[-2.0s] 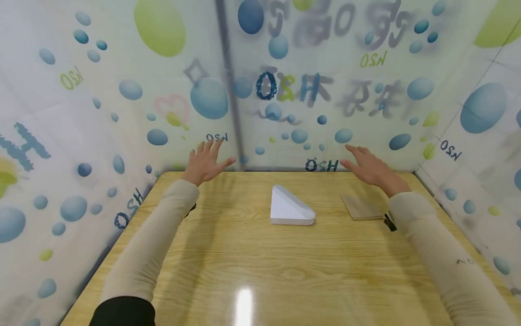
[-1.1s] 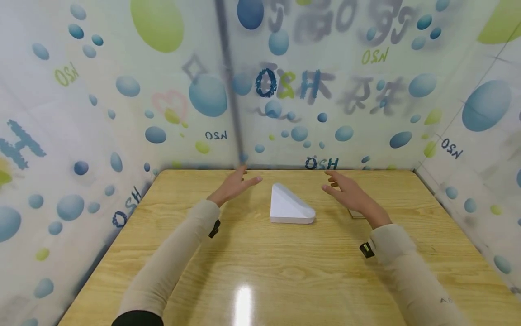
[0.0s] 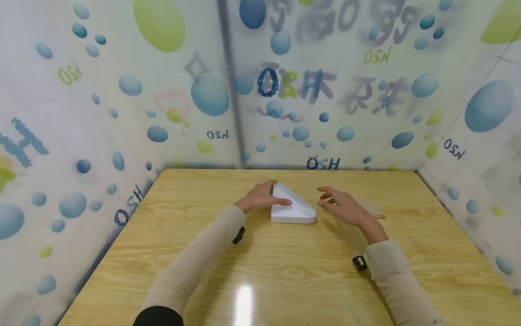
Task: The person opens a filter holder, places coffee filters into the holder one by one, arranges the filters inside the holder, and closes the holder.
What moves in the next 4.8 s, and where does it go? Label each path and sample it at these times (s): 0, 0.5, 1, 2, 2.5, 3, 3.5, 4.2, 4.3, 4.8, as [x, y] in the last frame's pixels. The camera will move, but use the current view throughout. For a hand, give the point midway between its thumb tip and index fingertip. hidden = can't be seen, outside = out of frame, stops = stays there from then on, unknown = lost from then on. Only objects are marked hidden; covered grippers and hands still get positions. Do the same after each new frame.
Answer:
left hand: [278, 191] [278, 193] [278, 193] [277, 187] [274, 186] [273, 188] [274, 193] [275, 203] stops
right hand: [313, 195] [313, 197] [314, 197] [313, 197] [311, 196] [308, 196] [306, 195] [302, 197] stops

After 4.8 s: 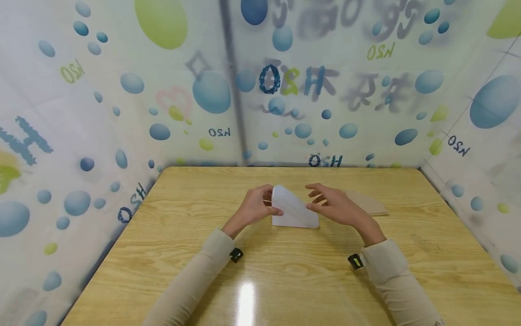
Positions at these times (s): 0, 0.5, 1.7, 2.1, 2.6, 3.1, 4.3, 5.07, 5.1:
right hand: [301, 196] [295, 196] [280, 201] [279, 201] [280, 202] [280, 202] [283, 200] [287, 199] [287, 199]

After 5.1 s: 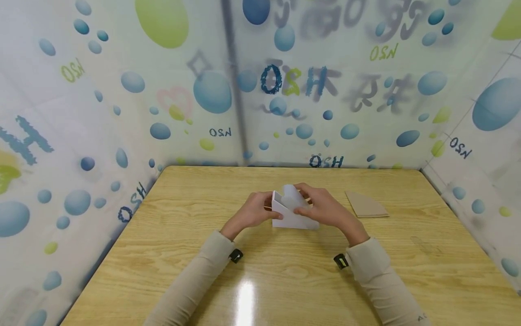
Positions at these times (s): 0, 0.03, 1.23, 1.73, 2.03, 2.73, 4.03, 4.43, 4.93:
right hand: [288, 200] [288, 200] [292, 198] [294, 198] [295, 197] [298, 197] [306, 194] [309, 193] [311, 193]

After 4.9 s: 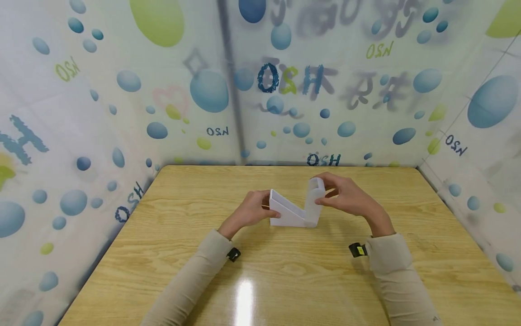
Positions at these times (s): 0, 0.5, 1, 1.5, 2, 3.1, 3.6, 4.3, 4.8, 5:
right hand: [309, 192] [312, 190] [317, 190] [320, 190] [322, 192] [330, 197] [333, 198] [337, 199] stops

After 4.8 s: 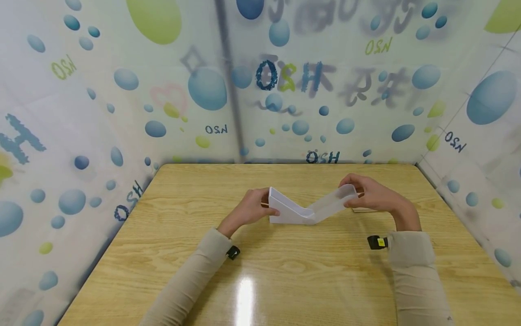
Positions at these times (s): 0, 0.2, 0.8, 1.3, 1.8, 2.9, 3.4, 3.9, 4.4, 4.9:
right hand: [337, 197] [338, 197] [346, 179] [363, 171] [368, 191] [368, 200] [369, 202] [370, 203] [368, 202] [373, 197]

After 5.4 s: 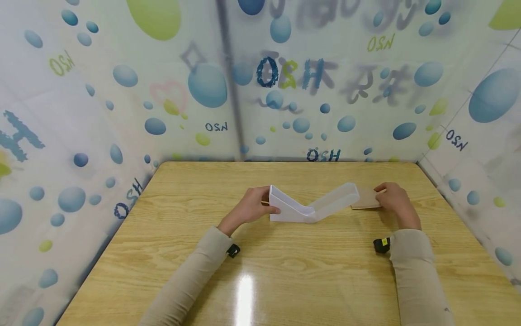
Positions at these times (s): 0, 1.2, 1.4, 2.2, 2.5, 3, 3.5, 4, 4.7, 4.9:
brown paper coffee filter: [365, 197] [362, 174] [361, 171] [361, 161] [361, 158] [355, 158] [347, 160] [337, 164] [331, 165] [328, 166]
right hand: [374, 192] [375, 173] [374, 171] [375, 163] [375, 161] [369, 160] [361, 163] [352, 165] [344, 168] [341, 170]

